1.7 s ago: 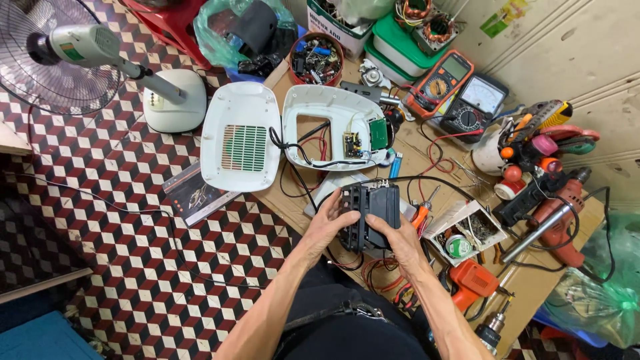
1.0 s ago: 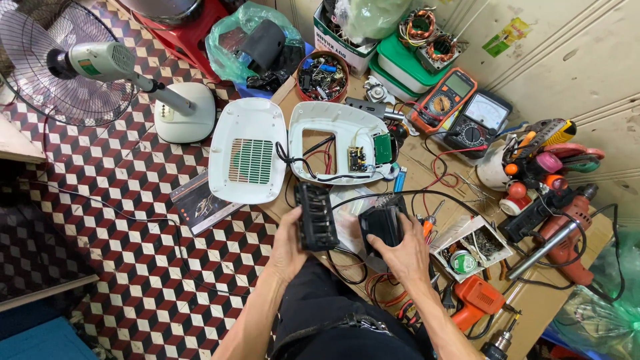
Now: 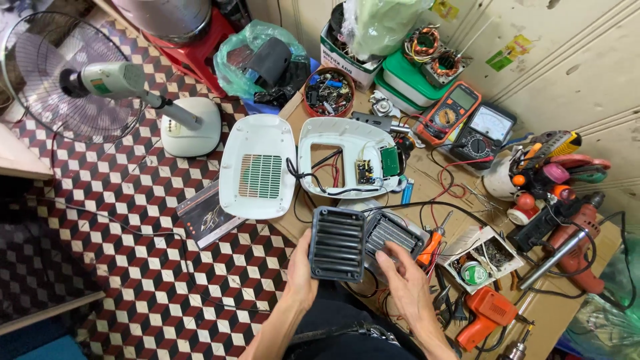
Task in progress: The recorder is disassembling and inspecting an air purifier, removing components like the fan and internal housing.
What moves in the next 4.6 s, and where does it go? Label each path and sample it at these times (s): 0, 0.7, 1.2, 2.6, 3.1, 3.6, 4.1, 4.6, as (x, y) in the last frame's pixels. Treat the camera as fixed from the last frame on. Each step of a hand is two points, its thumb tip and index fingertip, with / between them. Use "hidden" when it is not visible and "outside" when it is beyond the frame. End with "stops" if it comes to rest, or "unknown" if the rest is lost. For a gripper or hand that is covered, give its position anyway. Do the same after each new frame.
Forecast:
black louvered plastic grille: (338, 244) (419, 174) (350, 143) (347, 150) (348, 147) (349, 149) (346, 152) (354, 149)
white housing with circuit boards and cord: (348, 157) (353, 163) (363, 162) (365, 145) (367, 145) (370, 143) (368, 137) (366, 134)
left hand: (307, 233)/(325, 231) (327, 135)/(316, 127) (320, 134)/(325, 123) (320, 137)/(329, 119) (322, 143)/(326, 123) (325, 151)/(333, 128) (321, 152)/(327, 129) (326, 147)/(325, 131)
right hand: (377, 260)/(389, 241) (434, 190)/(448, 180) (375, 150)/(381, 136) (330, 169)/(373, 152) (329, 168)/(372, 149) (331, 170)/(371, 149) (330, 175)/(367, 150) (333, 169)/(372, 148)

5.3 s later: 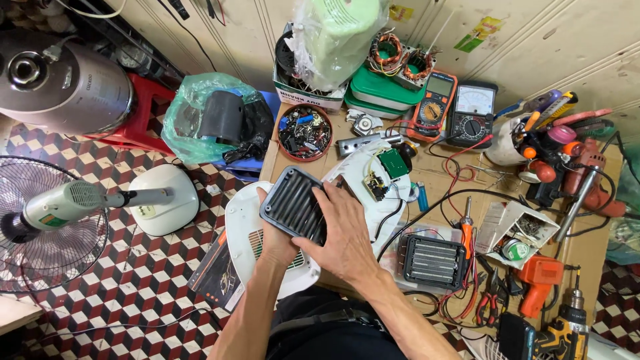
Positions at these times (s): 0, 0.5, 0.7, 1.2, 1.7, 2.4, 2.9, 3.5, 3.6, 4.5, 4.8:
black louvered plastic grille: (297, 205) (292, 205) (283, 207) (272, 208) (324, 197) (372, 195) (383, 184) (384, 183) (384, 180) (387, 173) (390, 175)
white housing with circuit boards and cord: (366, 187) (364, 195) (364, 197) (366, 192) (375, 187) (414, 185) (430, 183) (433, 182) (432, 182) (432, 179) (437, 179)
left hand: (258, 191)/(300, 185) (254, 195)/(290, 189) (239, 201)/(277, 186) (224, 203)/(266, 183) (298, 180)/(327, 181) (354, 170)/(373, 180) (390, 196)/(369, 175) (396, 205)/(366, 167) (397, 201)/(368, 164) (399, 185)/(376, 160) (402, 192)/(377, 160)
right hand: (299, 243)/(322, 187) (314, 257)/(340, 203) (331, 244)/(332, 224) (365, 235)/(363, 219) (388, 227)/(387, 211) (426, 221)/(423, 206) (451, 216)/(449, 196) (455, 216)/(454, 196) (455, 217)/(454, 200) (453, 209)/(449, 194) (458, 208)/(454, 189)

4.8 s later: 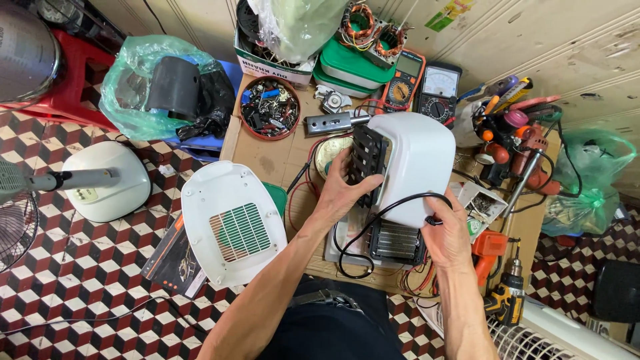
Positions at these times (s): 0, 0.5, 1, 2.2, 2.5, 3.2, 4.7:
black louvered plastic grille: (366, 163) (365, 164) (360, 166) (324, 203) (323, 201) stops
white housing with circuit boards and cord: (412, 168) (408, 171) (398, 171) (345, 184) stops
left hand: (379, 181)/(352, 147) (380, 184)/(349, 142) (371, 181)/(349, 140) (296, 172)/(322, 179) (302, 177)/(321, 180) (300, 175)/(315, 181) (298, 183)/(313, 188)
right hand: (432, 198)/(429, 179) (429, 200)/(426, 185) (418, 200)/(412, 183) (333, 265)/(326, 250) (338, 262)/(331, 242) (360, 217)/(355, 215) (363, 216)/(361, 210)

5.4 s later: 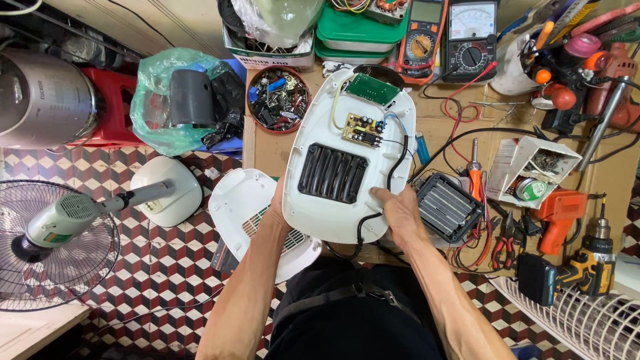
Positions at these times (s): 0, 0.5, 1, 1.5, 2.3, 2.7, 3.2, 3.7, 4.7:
black louvered plastic grille: (332, 173) (335, 168) (335, 167) (332, 155) (338, 144) (339, 141) (357, 133) (368, 134) (366, 139)
white housing with circuit boards and cord: (349, 156) (357, 149) (357, 150) (352, 137) (361, 130) (364, 132) (384, 127) (392, 131) (387, 131)
left hand: (300, 164)/(320, 164) (304, 154)/(329, 157) (305, 149)/(332, 156) (282, 160)/(312, 152) (286, 141)/(320, 129) (291, 131)/(323, 124) (323, 133)/(333, 125) (346, 137)/(336, 123) (322, 130)/(346, 133)
right hand: (373, 192)/(372, 180) (376, 182)/(371, 173) (374, 186)/(373, 177) (368, 174)/(370, 166) (365, 169)/(380, 158) (371, 162)/(386, 164) (394, 158)/(393, 153) (407, 161)/(394, 154) (369, 183)/(360, 189)

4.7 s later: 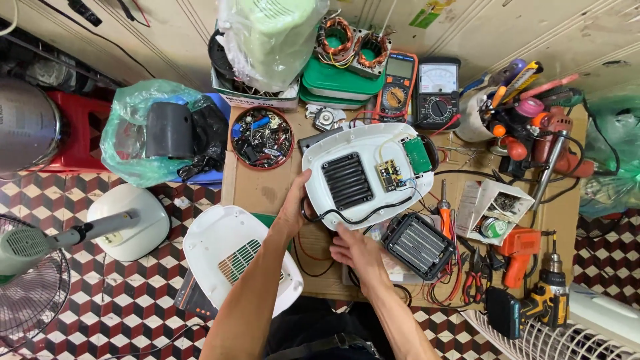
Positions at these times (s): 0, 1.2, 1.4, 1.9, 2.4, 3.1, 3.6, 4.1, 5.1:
black fan and heating element assembly: (418, 246) (418, 246) (418, 246) (418, 246) (409, 239) (409, 236) (402, 244) (399, 252) (396, 256)
white housing with circuit boards and cord: (367, 174) (386, 171) (372, 176) stops
left hand: (306, 170)/(328, 173) (328, 164)/(319, 154) (320, 165)/(306, 156) (378, 259)/(363, 246) (395, 251)/(382, 239) (399, 250)/(384, 237) (383, 256)/(374, 244) (375, 252)/(376, 241) (366, 244)/(383, 236)
right hand: (349, 222)/(340, 227) (388, 255)/(395, 230) (461, 284)/(467, 264) (481, 245)/(475, 233) (440, 228)/(431, 223) (435, 222)/(426, 218) (432, 233)/(426, 229) (433, 254)/(423, 244) (447, 276)/(442, 248)

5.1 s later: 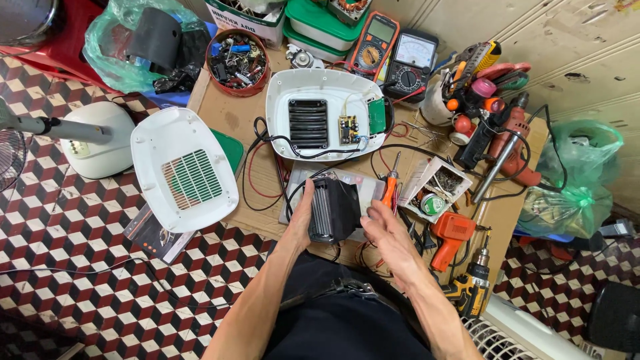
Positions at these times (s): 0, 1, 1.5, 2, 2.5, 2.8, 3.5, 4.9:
black fan and heating element assembly: (335, 209) (336, 206) (335, 203) (333, 200) (324, 198) (323, 200) (330, 206) (325, 201)
left hand: (307, 180)/(328, 187) (318, 176)/(304, 177) (308, 176)/(307, 172) (302, 176)/(326, 174) (282, 172)/(323, 171) (284, 171)/(324, 171) (295, 179)/(312, 191) (312, 211)/(302, 185)
right hand: (366, 219)/(374, 202) (351, 209)/(340, 203) (341, 208)/(341, 192) (324, 214)/(360, 179) (350, 213)/(359, 183) (351, 213)/(363, 184) (355, 214)/(347, 201) (349, 208)/(347, 187)

